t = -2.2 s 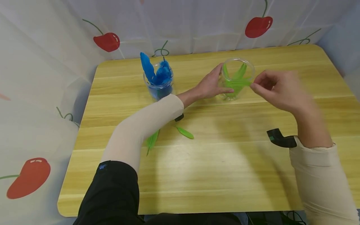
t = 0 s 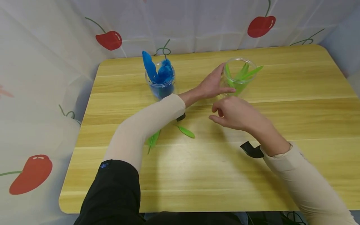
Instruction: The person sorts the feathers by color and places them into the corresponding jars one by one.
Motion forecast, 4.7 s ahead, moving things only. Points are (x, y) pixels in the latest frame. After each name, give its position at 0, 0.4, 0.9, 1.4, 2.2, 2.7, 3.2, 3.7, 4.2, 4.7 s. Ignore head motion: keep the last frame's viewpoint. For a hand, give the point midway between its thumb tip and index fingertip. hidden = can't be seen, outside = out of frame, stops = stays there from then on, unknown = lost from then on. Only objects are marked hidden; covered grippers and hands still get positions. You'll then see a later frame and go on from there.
small green feather: (186, 132) (186, 132) (185, 131) (185, 130) (219, 112) (247, 79) (244, 77) hidden hidden hidden
right hand: (215, 117) (206, 133) (197, 138) (197, 134) (231, 116) (259, 85) (255, 79) (251, 77) (233, 93) (206, 119)

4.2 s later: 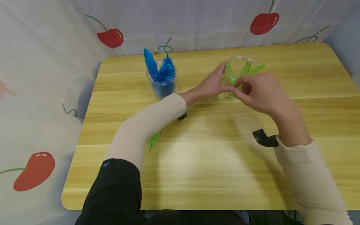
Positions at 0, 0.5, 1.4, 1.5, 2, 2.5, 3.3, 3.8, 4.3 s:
broad green feather: (155, 137) (155, 137) (155, 137) (155, 137) (154, 137) (157, 135) (181, 130) (223, 122) hidden
right hand: (235, 92) (208, 117) (168, 148) (163, 149) (158, 148) (164, 148) (187, 144) (231, 125) unknown

